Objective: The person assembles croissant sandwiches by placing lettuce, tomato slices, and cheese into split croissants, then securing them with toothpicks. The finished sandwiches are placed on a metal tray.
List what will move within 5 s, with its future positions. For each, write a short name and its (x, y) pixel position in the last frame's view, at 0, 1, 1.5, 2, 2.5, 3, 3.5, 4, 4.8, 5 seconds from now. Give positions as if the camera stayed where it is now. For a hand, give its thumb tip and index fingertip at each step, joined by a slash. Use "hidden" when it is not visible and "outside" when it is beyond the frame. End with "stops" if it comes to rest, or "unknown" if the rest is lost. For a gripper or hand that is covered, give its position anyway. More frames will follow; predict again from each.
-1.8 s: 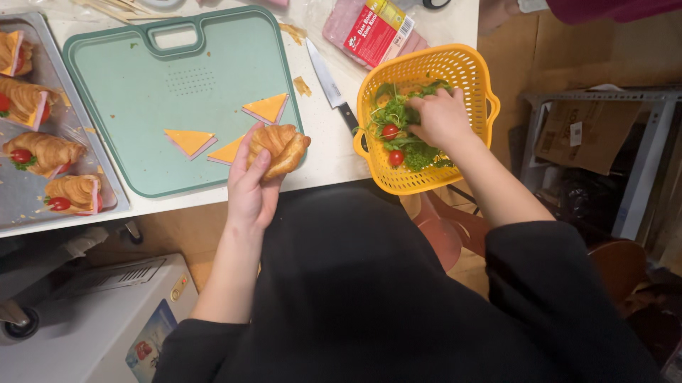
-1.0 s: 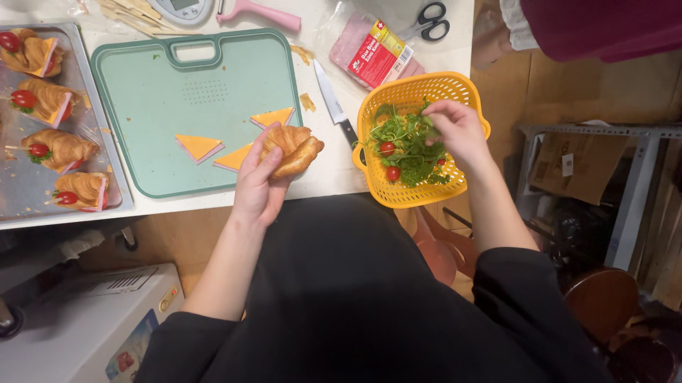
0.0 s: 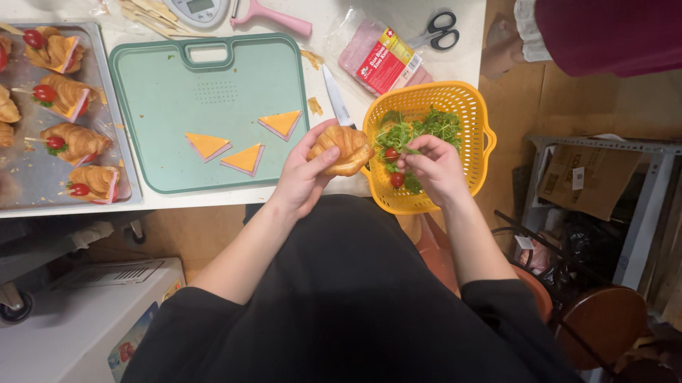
split croissant: (342, 149) (349, 157) (348, 153) (344, 150) (336, 147) (329, 148) (328, 141) (338, 146) (334, 150) (311, 149)
green lettuce leaf: (403, 151) (392, 158) (404, 156) (417, 146) (392, 138) (337, 159) (339, 170) (342, 167) (330, 173) (315, 171)
left hand: (335, 149)/(336, 121) (342, 157)/(346, 128) (343, 153)/(346, 125) (338, 148)/(341, 120) (330, 145)/(332, 120) (325, 144)/(330, 122) (325, 143)/(326, 120) (336, 148)/(337, 120) (333, 151)/(331, 124) (311, 151)/(309, 122)
right hand: (409, 157)/(411, 148) (401, 160)/(391, 159) (397, 167)/(396, 162) (430, 136)/(432, 127) (403, 139)/(402, 128) (338, 167)/(337, 163) (335, 196)/(322, 172) (354, 205)/(345, 175) (339, 209)/(337, 169) (326, 206)/(317, 172)

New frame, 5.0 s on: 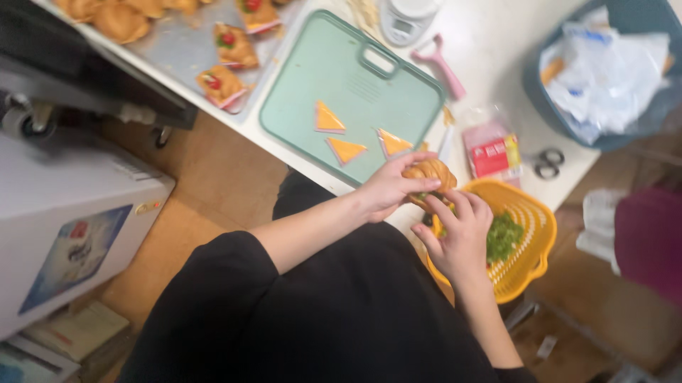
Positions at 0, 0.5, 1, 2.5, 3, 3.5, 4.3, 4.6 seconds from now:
split croissant: (428, 177) (348, 105) (296, 41) outside outside outside outside outside
green lettuce leaf: (422, 196) hidden hidden outside outside outside outside outside
left hand: (434, 179)/(438, 156) (346, 100)/(354, 85) (286, 37)/(304, 28) outside outside outside outside outside
right hand: (413, 227)/(428, 198) (329, 158)/(336, 117) (252, 97)/(266, 49) outside outside outside outside outside

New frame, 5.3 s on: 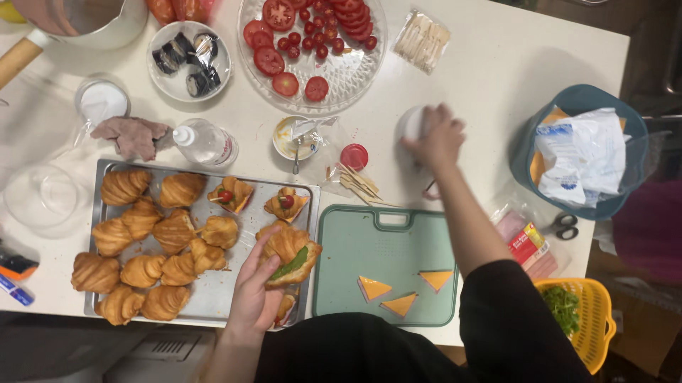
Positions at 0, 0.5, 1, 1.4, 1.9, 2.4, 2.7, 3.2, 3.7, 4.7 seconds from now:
split croissant: (289, 256) (306, 256) (317, 264) (315, 262) (314, 258) (341, 273) (352, 295) (382, 297) (383, 284) (386, 265)
green lettuce leaf: (291, 264) (308, 264) (319, 273) (316, 270) (315, 265) (341, 282) (351, 304) (384, 304) (386, 291) (388, 272)
white digital kitchen scale: (418, 133) (529, 80) stops
pink vegetable peeler: (432, 191) (432, 191) (472, 218) (471, 235) stops
glass plate of tomatoes: (311, 40) (311, 40) (311, 40) (311, 40) (354, 75) (422, 149) (403, 151) stops
large tomato slice: (278, 13) (278, 13) (278, 13) (278, 13) (318, 49) (390, 138) (371, 148) (375, 146) (375, 146) (431, 249)
left hand: (277, 258)/(278, 228) (295, 257)/(295, 231) (306, 265)/(308, 235) (303, 262)/(306, 233) (302, 256)/(303, 230) (332, 272)/(334, 242) (343, 295)/(345, 262) (377, 296)/(376, 268) (377, 282)/(375, 256) (376, 262)/(377, 238)
right hand: (405, 144)/(428, 108) (484, 110)/(502, 94) (464, 217)/(484, 210) (404, 137)/(405, 131) (407, 108)/(406, 102) (469, 194)/(471, 185) (463, 189)/(472, 175) (399, 263)/(403, 248) (404, 225)/(403, 216) (446, 254)/(446, 245)

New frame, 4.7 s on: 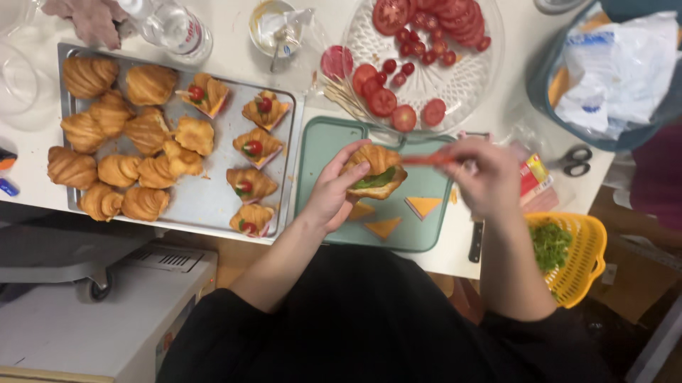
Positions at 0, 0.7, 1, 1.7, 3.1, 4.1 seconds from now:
split croissant: (375, 171) (393, 242) (393, 251) (408, 264) (333, 215) (324, 213)
large tomato slice: (426, 159) (387, 273) (391, 284) (405, 285) (328, 231) (316, 230)
left hand: (364, 165)/(370, 142) (381, 242)/(390, 215) (386, 254)/(393, 223) (395, 275)/(407, 235) (293, 205)/(331, 191) (287, 198)/(327, 189)
right hand: (442, 164)/(444, 155) (402, 279)/(401, 277) (404, 299)/(403, 295) (413, 291)/(425, 287) (387, 242)/(394, 226) (389, 236)/(377, 224)

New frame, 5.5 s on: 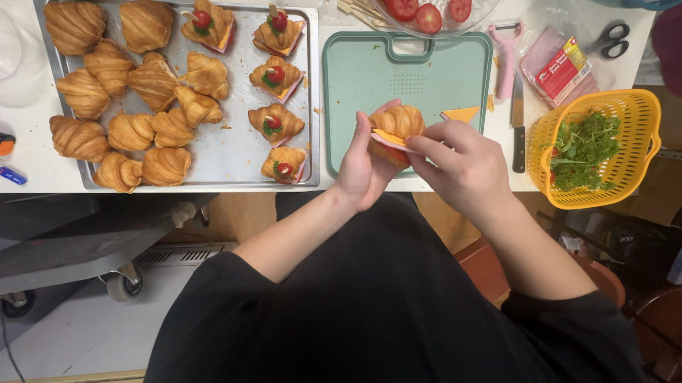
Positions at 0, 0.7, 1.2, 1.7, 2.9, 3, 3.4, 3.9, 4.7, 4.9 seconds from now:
split croissant: (396, 126) (401, 126) (400, 124) (408, 126) (410, 142) (409, 140) (402, 140) (415, 135) (410, 131) (402, 113)
large tomato slice: (392, 155) (390, 161) (391, 160) hidden hidden hidden hidden hidden hidden (385, 142)
ham and cheese triangle: (391, 140) (392, 146) (391, 144) (402, 161) (393, 164) (392, 163) (388, 164) (409, 158) (403, 154) (401, 136)
left hand: (354, 113)/(400, 103) (366, 117)/(400, 99) (371, 121)/(400, 95) (377, 118)/(407, 94) (357, 110)/(421, 115) (352, 112)/(418, 113) (359, 111)/(410, 112) (394, 122)/(425, 115) (386, 116)/(412, 99) (365, 99)/(402, 87)
right hand: (413, 153)/(413, 142) (415, 168)/(409, 154) (410, 164)/(400, 149) (450, 164)/(463, 140) (408, 174)/(412, 119) (410, 168)/(414, 118) (402, 172)/(404, 126) (408, 179)/(415, 115) (405, 178)/(432, 109) (421, 160)/(431, 154)

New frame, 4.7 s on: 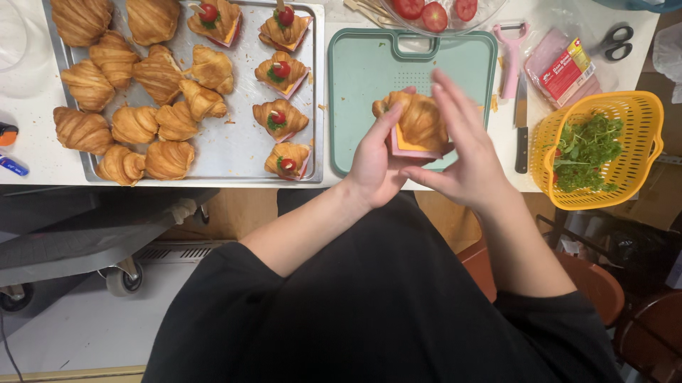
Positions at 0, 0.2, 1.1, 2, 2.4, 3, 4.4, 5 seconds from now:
split croissant: (413, 121) (407, 102) (413, 90) (415, 91) (417, 107) (421, 115) (424, 113) (428, 105)
large tomato slice: hidden (389, 131) (404, 122) (399, 131) (387, 126) (392, 128) (393, 126) (399, 124)
ham and cheese triangle: (406, 145) (405, 125) (417, 114) (422, 123) (403, 137) (408, 143) (410, 140) (417, 136)
left hand: (390, 105)/(415, 89) (370, 87)/(407, 76) (389, 89)/(410, 67) (402, 107)/(404, 63) (377, 87)/(415, 74) (388, 89)/(428, 82) stops
right hand: (408, 168)/(437, 95) (425, 149)/(435, 142) (427, 132)/(430, 122) (419, 140)/(424, 130) (458, 124)/(467, 113) (416, 133)/(425, 99) (413, 154)/(434, 100) (422, 160)/(436, 143)

